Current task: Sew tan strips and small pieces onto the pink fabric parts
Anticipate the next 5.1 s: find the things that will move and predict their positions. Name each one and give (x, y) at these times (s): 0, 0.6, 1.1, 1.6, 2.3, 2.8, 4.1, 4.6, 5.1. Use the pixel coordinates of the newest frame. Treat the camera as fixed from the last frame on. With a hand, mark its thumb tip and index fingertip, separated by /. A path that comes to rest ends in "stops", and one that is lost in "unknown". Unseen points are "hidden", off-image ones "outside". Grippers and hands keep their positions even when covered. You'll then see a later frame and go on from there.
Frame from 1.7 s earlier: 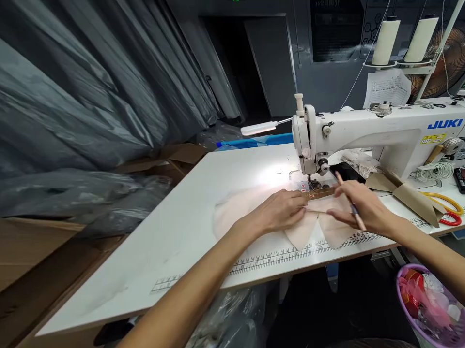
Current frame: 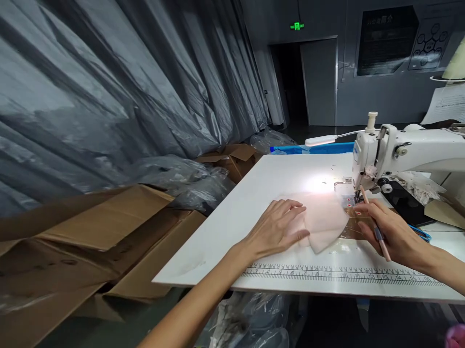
pink lobed fabric stack: (314, 218) (304, 198) stops
tan fabric piece: (447, 213) outside (417, 250) (363, 252) (361, 249) (381, 265) (385, 267) stops
pink marking pencil: (375, 226) outside outside (432, 280) (441, 302) (417, 231) (427, 244) (464, 253) outside
left hand: (304, 229)/(306, 210) (291, 202)/(299, 202) (326, 236)/(329, 212) (346, 245)/(326, 222) (350, 257)/(362, 245) outside/(407, 272) (357, 274)/(361, 253) (356, 273)/(369, 256) (357, 274)/(369, 256)
right hand: (362, 222)/(353, 213) outside (462, 279)/(452, 251) (397, 274)/(387, 255) (392, 273)/(370, 259) (370, 219)/(364, 220) (400, 236)/(398, 249) (415, 251)/(427, 267) (423, 247)/(429, 265)

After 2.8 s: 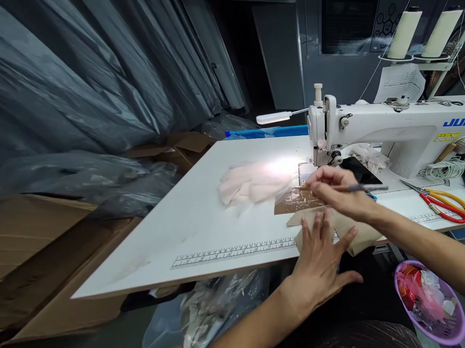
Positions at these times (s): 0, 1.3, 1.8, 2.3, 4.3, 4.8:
pink marking pencil: (349, 188) (370, 202) (392, 206) (397, 205) hidden hidden
left hand: (363, 281)/(356, 229) (313, 238)/(318, 220) (313, 237)/(324, 222) (314, 238)/(325, 222) unknown
right hand: (314, 185)/(312, 188) (349, 200)/(348, 211) (360, 210)/(368, 221) (367, 206)/(371, 218) unknown

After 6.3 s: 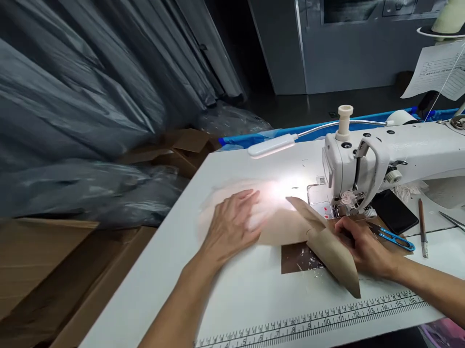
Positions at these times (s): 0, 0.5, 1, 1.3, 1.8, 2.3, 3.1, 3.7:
tan fabric piece: (314, 237) (314, 242) (317, 231) (317, 231) (317, 218) (317, 216) (312, 194) (314, 182)
left hand: (263, 215)/(264, 193) (357, 280)/(341, 267) (323, 219)/(332, 217) (331, 207)/(329, 210) (320, 209)/(326, 211) (323, 204)/(325, 210) (328, 211)/(326, 215) (324, 205)/(326, 209)
right hand: (335, 239)/(340, 240) (335, 237)/(336, 233) (339, 249)/(331, 248) (339, 249)/(328, 242) (337, 237)/(329, 234) (343, 237)/(333, 231) (345, 233)/(333, 227) (348, 234)/(334, 225)

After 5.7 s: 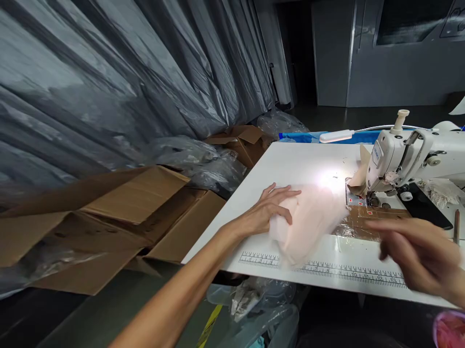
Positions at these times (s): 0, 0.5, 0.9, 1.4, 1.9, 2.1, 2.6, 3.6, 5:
pink lobed fabric stack: (307, 218) (304, 219) (311, 217) (317, 219) (314, 220) (313, 221) (317, 223) stops
left hand: (288, 224)/(288, 226) (265, 201)/(286, 196) (305, 234)/(304, 233) (301, 221)/(296, 231) (299, 217)/(300, 228) (286, 218)/(298, 215) (308, 243)/(303, 243) (298, 252)/(305, 233) (308, 237)/(305, 241)
right hand: (385, 242)/(369, 231) (325, 204)/(322, 208) (330, 212)/(328, 216) (320, 212)/(316, 223) (317, 220)/(318, 224) (318, 218)/(320, 225) (318, 215)/(321, 222) (318, 223)/(321, 225) (318, 222)/(324, 224)

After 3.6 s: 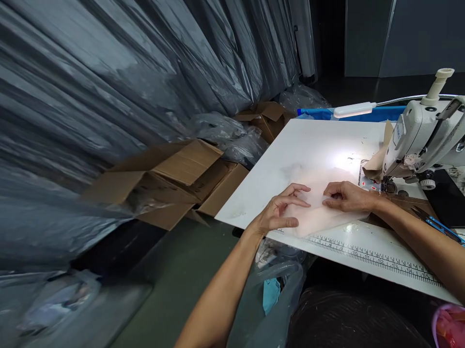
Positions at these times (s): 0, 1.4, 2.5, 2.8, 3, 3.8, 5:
left hand: (300, 226)/(309, 209) (312, 214)/(310, 217) (310, 209)/(308, 215) (305, 213)/(312, 199) (313, 224)/(313, 215) (307, 224)/(313, 202) (313, 215)/(311, 218)

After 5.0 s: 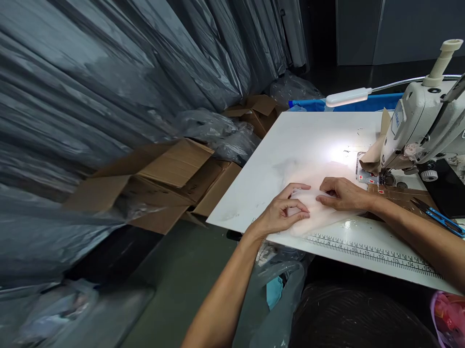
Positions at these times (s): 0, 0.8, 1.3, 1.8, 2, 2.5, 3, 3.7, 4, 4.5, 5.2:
left hand: (309, 214)/(308, 216) (309, 220)/(313, 191) (311, 219)/(309, 217) (308, 207)/(305, 212) (304, 205)/(307, 200) (310, 212)/(307, 217) (304, 211)/(309, 198) (307, 204)/(303, 214) (304, 212)/(309, 196) (307, 206)/(304, 214) (311, 219)/(307, 217)

